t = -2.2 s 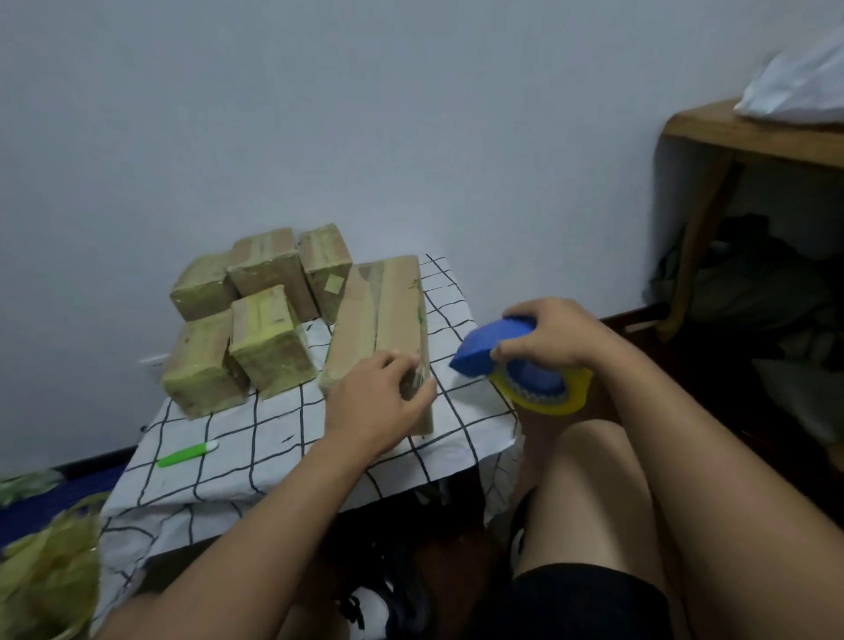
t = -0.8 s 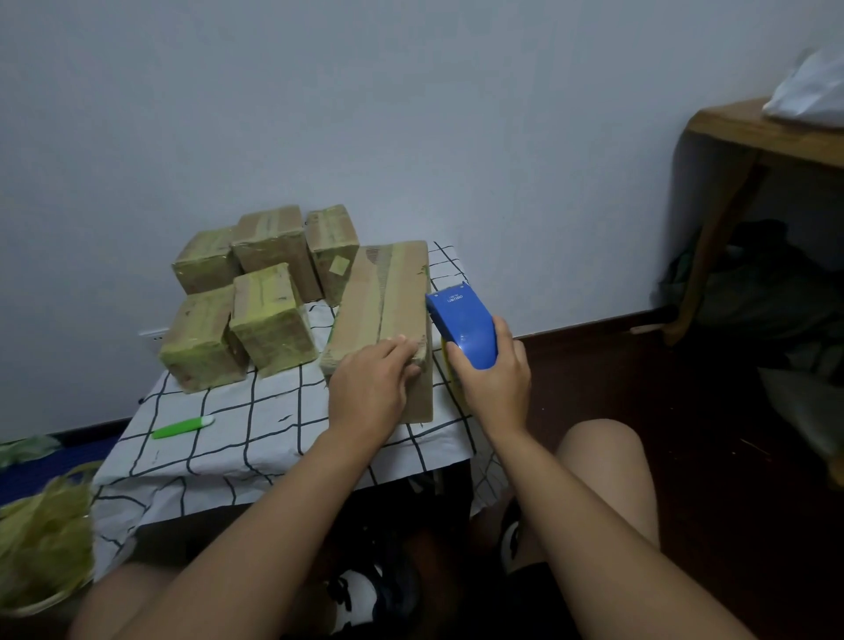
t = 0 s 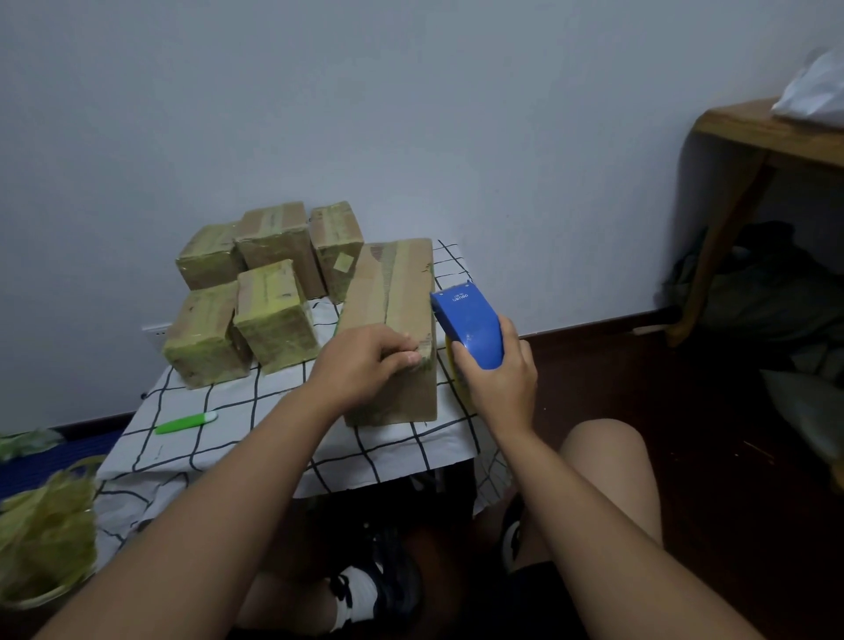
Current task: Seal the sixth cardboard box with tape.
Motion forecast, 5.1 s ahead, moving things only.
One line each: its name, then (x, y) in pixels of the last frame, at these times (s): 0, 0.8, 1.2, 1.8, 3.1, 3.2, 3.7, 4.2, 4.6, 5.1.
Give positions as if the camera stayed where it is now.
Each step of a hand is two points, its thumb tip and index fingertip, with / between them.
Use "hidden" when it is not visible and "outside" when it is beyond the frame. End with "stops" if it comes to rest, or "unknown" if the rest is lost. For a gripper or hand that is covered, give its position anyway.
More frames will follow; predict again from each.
left hand: (416, 352)/(413, 350) (429, 355)/(409, 358) (398, 335)/(401, 325) (402, 361)/(395, 345) (386, 354)/(381, 343) (390, 354)/(385, 348) (377, 355)/(373, 332) (360, 362)/(357, 345) (367, 369)/(356, 346) (347, 363)/(349, 353)

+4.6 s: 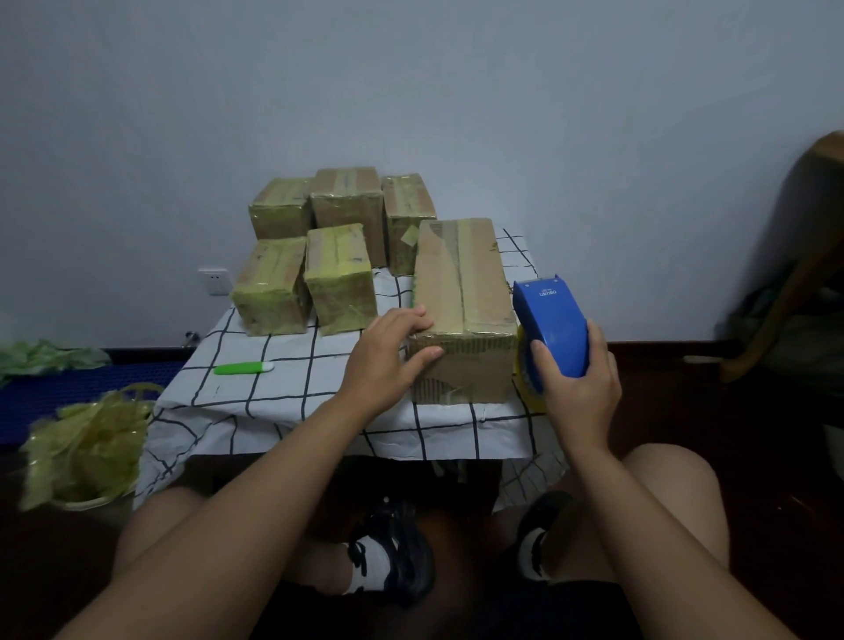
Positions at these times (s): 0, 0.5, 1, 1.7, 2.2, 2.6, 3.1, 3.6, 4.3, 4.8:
left hand: (439, 349)/(430, 322) (421, 338)/(426, 329) (409, 341)/(392, 321) (416, 343)/(409, 341) (412, 344)/(414, 356) (414, 333)/(406, 307) (410, 333)/(407, 314) (413, 336)/(414, 326) (406, 329)/(405, 323) (420, 328)/(420, 328)

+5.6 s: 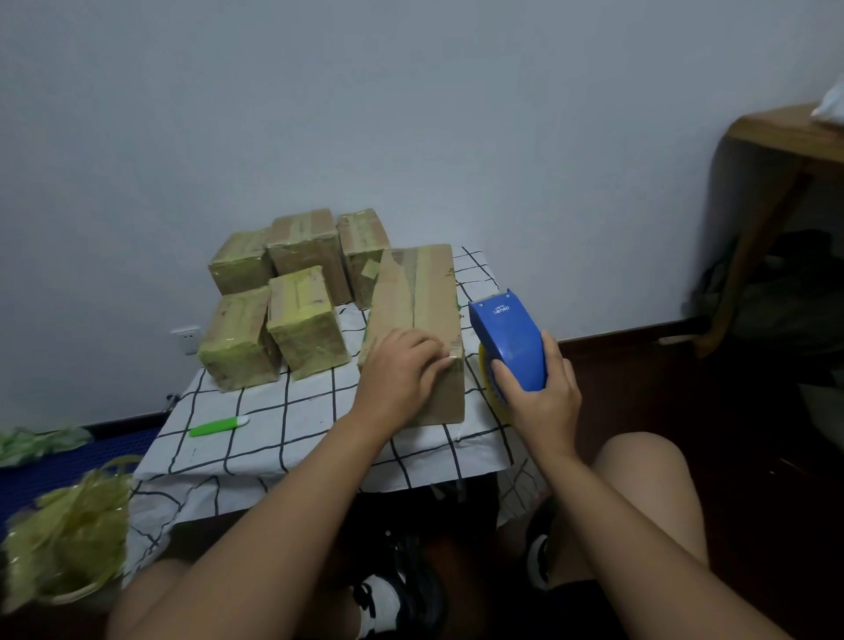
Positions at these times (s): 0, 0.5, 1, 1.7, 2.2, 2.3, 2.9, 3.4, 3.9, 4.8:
large cardboard box: (415, 325) (417, 322) (416, 332) (406, 331) (431, 337) (437, 345) (467, 361) (468, 361) (443, 328) (427, 322)
blue tape dispenser with yellow roll: (506, 346) (506, 346) (506, 347) (509, 347) (565, 297) (577, 282) (613, 253) (585, 265) (550, 253) (523, 282)
left hand: (449, 357)/(439, 360) (460, 350)/(450, 359) (393, 363)/(387, 365) (417, 360)/(388, 338) (417, 379)/(410, 339) (380, 383)/(395, 335) (403, 356)/(440, 314) (472, 408)/(483, 361) (433, 340)/(440, 303) (399, 340)/(404, 327)
right hand: (498, 365)/(544, 329) (497, 364)/(543, 330) (498, 364)/(540, 329) (499, 360)/(539, 330) (575, 285)/(617, 267) (594, 267)/(632, 250) (641, 235)/(682, 210) (604, 247)/(646, 216) (566, 239)/(607, 200) (534, 279)/(565, 230)

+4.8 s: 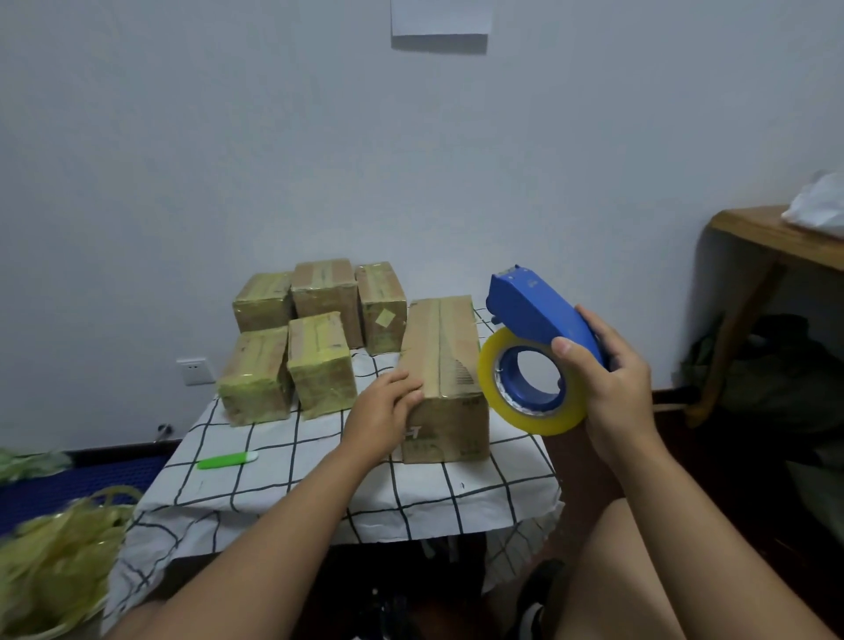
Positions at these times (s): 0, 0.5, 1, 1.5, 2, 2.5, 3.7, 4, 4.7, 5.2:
blue tape dispenser with yellow roll: (538, 347) (521, 364) (511, 372) (504, 377) (506, 371) (487, 361) (536, 389) (531, 385) stops
left hand: (416, 389)/(420, 377) (399, 392)/(410, 375) (397, 390)/(411, 376) (400, 395)/(413, 377) (401, 403)/(413, 376) (407, 313)/(427, 358) (392, 391)/(398, 400) (393, 382)/(398, 399) (392, 389)/(393, 395) (397, 390)/(389, 411)
right hand: (549, 346)/(575, 306) (544, 361)/(552, 321) (535, 368)/(541, 330) (525, 373)/(532, 334) (526, 367)/(533, 328) (512, 361)/(511, 317) (541, 393)/(528, 343) (531, 384)/(519, 340) (527, 382)/(511, 341) (532, 385)/(512, 344)

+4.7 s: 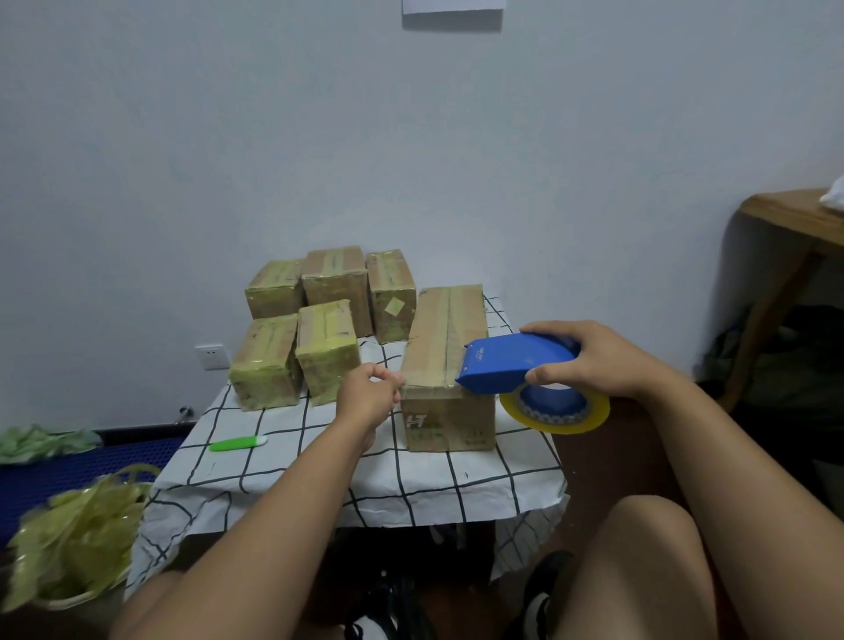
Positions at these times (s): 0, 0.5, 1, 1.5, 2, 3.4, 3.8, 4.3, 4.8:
blue tape dispenser with yellow roll: (531, 377) (531, 381) (535, 384) (566, 390) (576, 395) (581, 399) (574, 395) (579, 396) (600, 433)
left hand: (396, 377)/(397, 383) (401, 379)/(393, 400) (433, 411)/(446, 380) (444, 404)/(456, 378) (439, 402)/(459, 368) (472, 404)/(488, 378) (479, 396)/(493, 366) (472, 402)/(488, 377) (468, 408)/(484, 380)
right hand: (531, 373)/(517, 331) (536, 376)/(518, 334) (534, 378)/(524, 337) (563, 385)/(551, 344) (580, 389)/(567, 351) (590, 397)/(571, 358) (569, 388)/(546, 357) (586, 395)/(563, 355) (577, 432)/(552, 396)

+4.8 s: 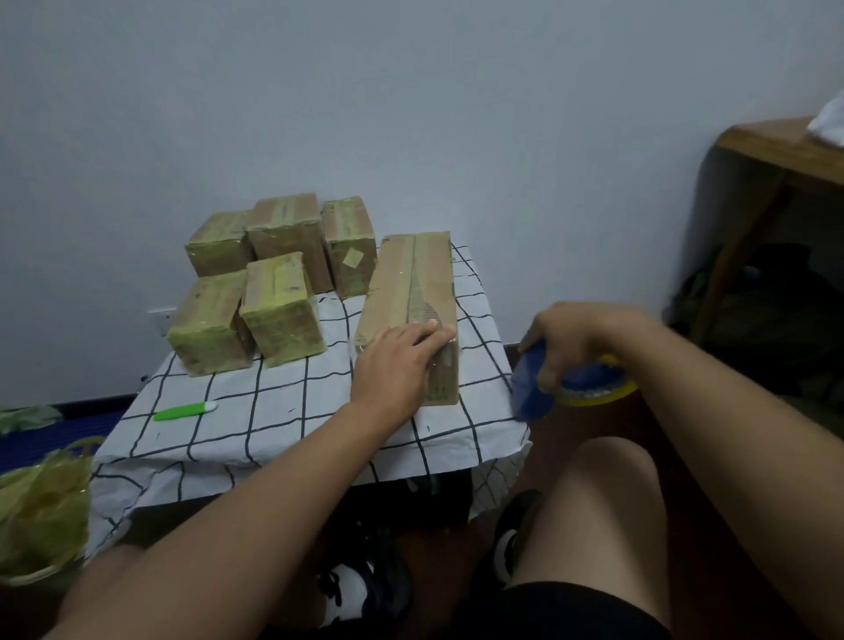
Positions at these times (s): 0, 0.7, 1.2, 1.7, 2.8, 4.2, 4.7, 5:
blue tape dispenser with yellow roll: (561, 379) (501, 302) (488, 325) (498, 334) (505, 335) (499, 337) stops
left hand: (425, 361)/(442, 330) (437, 384)/(457, 337) (442, 387)/(453, 343) (450, 334)/(453, 327) (448, 332)/(446, 334) (453, 348)/(439, 343) (445, 365)/(435, 344) (440, 333)/(440, 333)
right hand: (536, 379)/(513, 344) (498, 289)/(532, 266) (477, 339)/(527, 313) (483, 346)/(526, 334) (492, 342)/(529, 333) (481, 348)/(522, 334) stops

